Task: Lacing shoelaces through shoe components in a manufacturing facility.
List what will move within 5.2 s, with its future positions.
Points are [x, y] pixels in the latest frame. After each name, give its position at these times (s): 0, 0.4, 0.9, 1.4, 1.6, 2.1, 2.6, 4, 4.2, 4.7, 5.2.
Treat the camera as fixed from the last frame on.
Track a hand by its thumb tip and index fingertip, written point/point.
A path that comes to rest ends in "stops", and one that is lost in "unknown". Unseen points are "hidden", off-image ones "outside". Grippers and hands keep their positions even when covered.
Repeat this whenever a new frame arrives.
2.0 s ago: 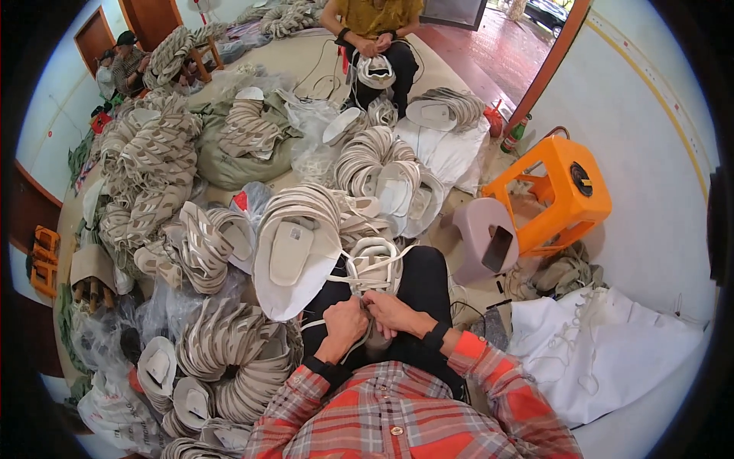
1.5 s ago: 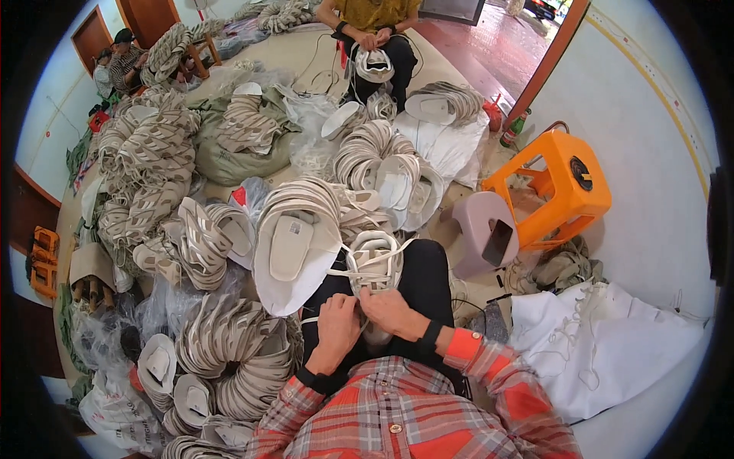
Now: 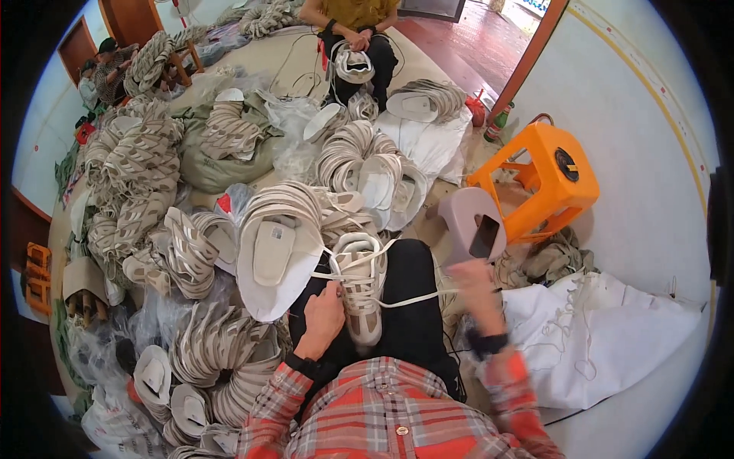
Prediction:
beige and white sneaker upper: [360, 289] [363, 287] [365, 286] [364, 288] [364, 287] [362, 287] [358, 277] [364, 286] [358, 287] [363, 269] [364, 274]
cream flat shoelace: [374, 296] [372, 292] [373, 298] [363, 290] [360, 286] [349, 272] [355, 270] [356, 277] [353, 278] [378, 294] [361, 295]
left hand: [345, 299]/[339, 292] [369, 304]/[369, 290] [362, 304]/[364, 291] [336, 285]/[334, 278] [333, 280]/[331, 273] [323, 278]/[321, 270] [339, 275]/[332, 277] [214, 203]/[204, 178] [332, 274]/[331, 266] [380, 291]/[368, 289] [358, 299]/[350, 310]
right hand: [463, 274]/[460, 270] [389, 299]/[390, 296] [393, 312]/[396, 307] [401, 306]/[400, 304] [382, 286]/[380, 282] [363, 284]/[364, 274] [344, 331]/[349, 322] [384, 290]/[380, 281] [370, 290]/[369, 280] [362, 345]/[363, 336] [359, 330]/[361, 324]

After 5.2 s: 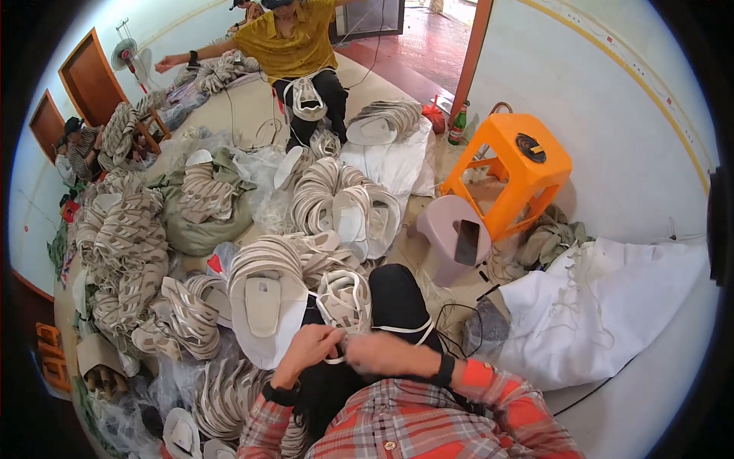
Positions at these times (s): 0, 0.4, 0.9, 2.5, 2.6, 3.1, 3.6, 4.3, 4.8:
beige and white sneaker upper: [345, 310] [347, 321] [351, 315] [351, 328] [353, 328] [344, 310] [350, 321] [349, 322] [349, 315]
cream flat shoelace: [347, 329] [351, 341] [326, 312] [319, 300] [321, 302] [335, 315] [344, 341] [336, 315] [354, 321]
left hand: [345, 334]/[342, 345] [342, 401]/[342, 407] [200, 287]/[189, 269] [332, 314]/[319, 302] [332, 317]/[316, 304] [351, 366]/[354, 358] [331, 356]/[330, 358] [247, 329]/[237, 313] [357, 326]/[354, 322]
right hand: [354, 362]/[355, 356] [371, 332]/[361, 323] [351, 328]/[345, 321] [329, 303]/[335, 297] [329, 302]/[335, 296] [327, 328]/[343, 327] [341, 406]/[344, 401] [364, 329]/[360, 321] [368, 332]/[368, 328]

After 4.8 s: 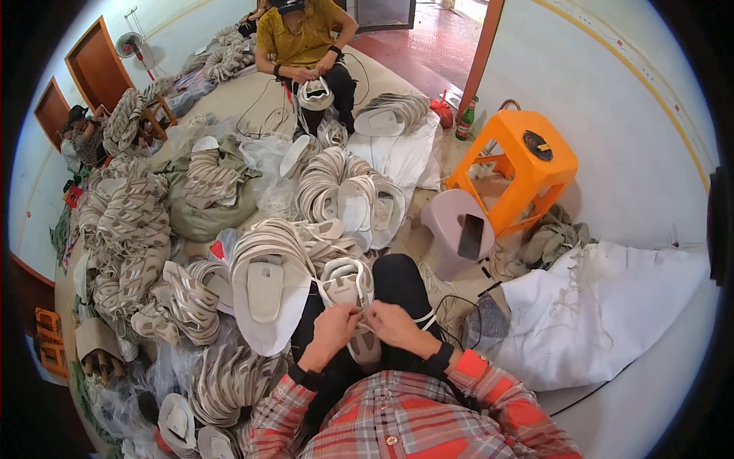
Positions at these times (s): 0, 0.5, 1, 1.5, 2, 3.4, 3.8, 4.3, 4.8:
cream flat shoelace: [357, 310] [368, 320] [354, 315] [360, 321] [362, 334] [466, 290] [438, 325] [370, 323] [367, 329]
left hand: [359, 314]/[356, 311] [364, 314]/[355, 310] [355, 329]/[349, 327] [360, 332]/[356, 329] [364, 325]/[357, 332] [371, 319]/[373, 313] [439, 351]/[439, 348] [357, 314]/[359, 305] [359, 306]/[364, 301]
right hand: [369, 321]/[370, 317] [380, 309]/[379, 310] [364, 320]/[361, 316] [371, 335]/[366, 323] [357, 400]/[355, 395] [656, 199]/[656, 192] [541, 223]/[535, 219] [379, 314]/[376, 306] [374, 310]/[369, 298]

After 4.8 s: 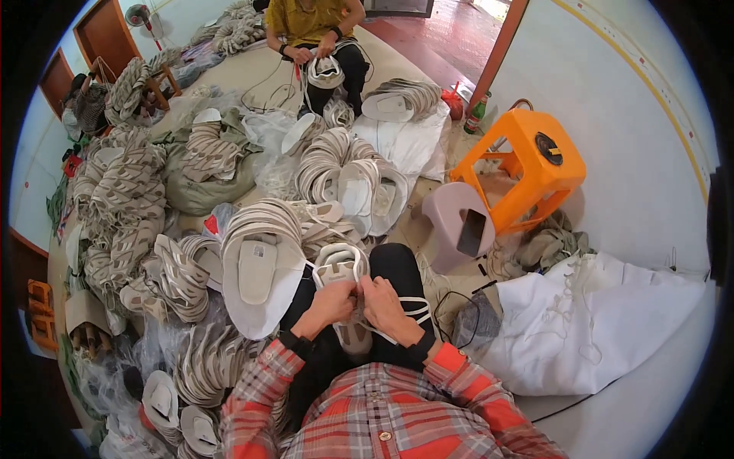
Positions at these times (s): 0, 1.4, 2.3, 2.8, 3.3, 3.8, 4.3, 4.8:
cream flat shoelace: [359, 319] [294, 306] [417, 334] [350, 310] stops
left hand: [352, 295]/[358, 290] [50, 330]/[51, 332] [415, 335]/[431, 315] [365, 358]/[373, 345] [333, 315]/[334, 307] [329, 312]/[332, 305] [328, 306]/[331, 300] [339, 297]/[336, 291]
right hand: [368, 300]/[364, 287] [360, 294]/[353, 289] [648, 61]/[623, 39] [359, 293]/[359, 289] [360, 301]/[358, 295] [359, 299]/[355, 294] [355, 295]/[353, 289] [354, 294]/[355, 290]

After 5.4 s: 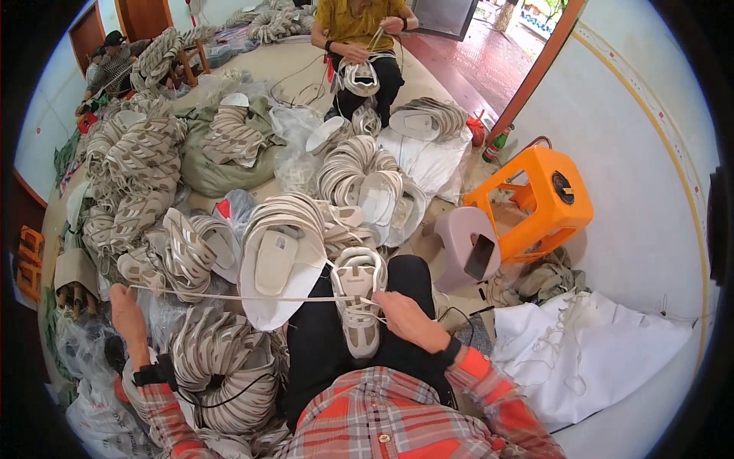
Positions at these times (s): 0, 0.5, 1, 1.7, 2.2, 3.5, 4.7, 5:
cream flat shoelace: [321, 299] [355, 304] [360, 305] [359, 309] [329, 302] [338, 309] [342, 299] [343, 305]
left hand: [129, 296]/[127, 293] [355, 308]/[355, 295] [352, 312]/[345, 311] [340, 302]/[331, 303] [259, 307]/[257, 306] [310, 298]/[312, 298] [339, 301]/[332, 306] [317, 319]/[316, 325]
right hand: [384, 314]/[373, 304] [365, 311]/[364, 292] [384, 293]/[381, 288] [375, 316]/[379, 324] [351, 289]/[348, 285] [330, 372]/[324, 365] [351, 298]/[348, 298] [369, 275]/[371, 267]

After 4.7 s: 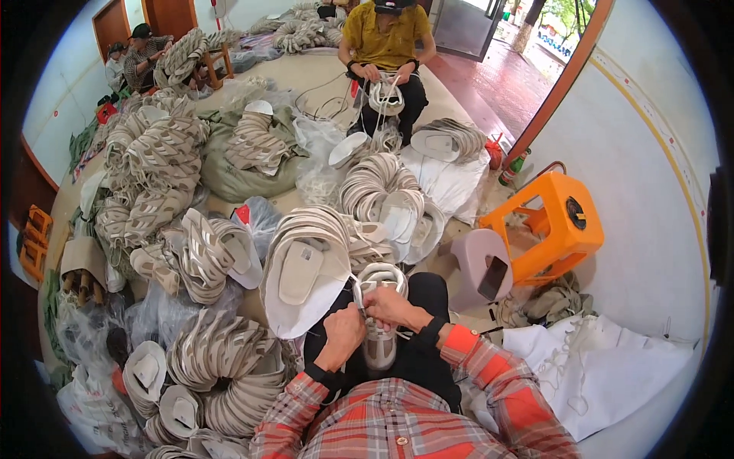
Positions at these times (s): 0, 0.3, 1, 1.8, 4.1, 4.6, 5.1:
cream flat shoelace: [362, 312] [364, 317] [416, 305] [389, 317] [332, 300] [372, 315] [364, 322]
left hand: [359, 314]/[352, 318] [337, 329]/[336, 335] [353, 313]/[357, 300] [385, 303]/[386, 300] [150, 248]/[158, 236] [349, 301]/[348, 303] [357, 302]/[354, 303]
right hand: [371, 311]/[368, 311] [391, 290]/[394, 282] [572, 281]/[571, 282] [403, 309]/[404, 304] [363, 312]/[360, 305] [392, 324]/[385, 308] [368, 296]/[366, 291]

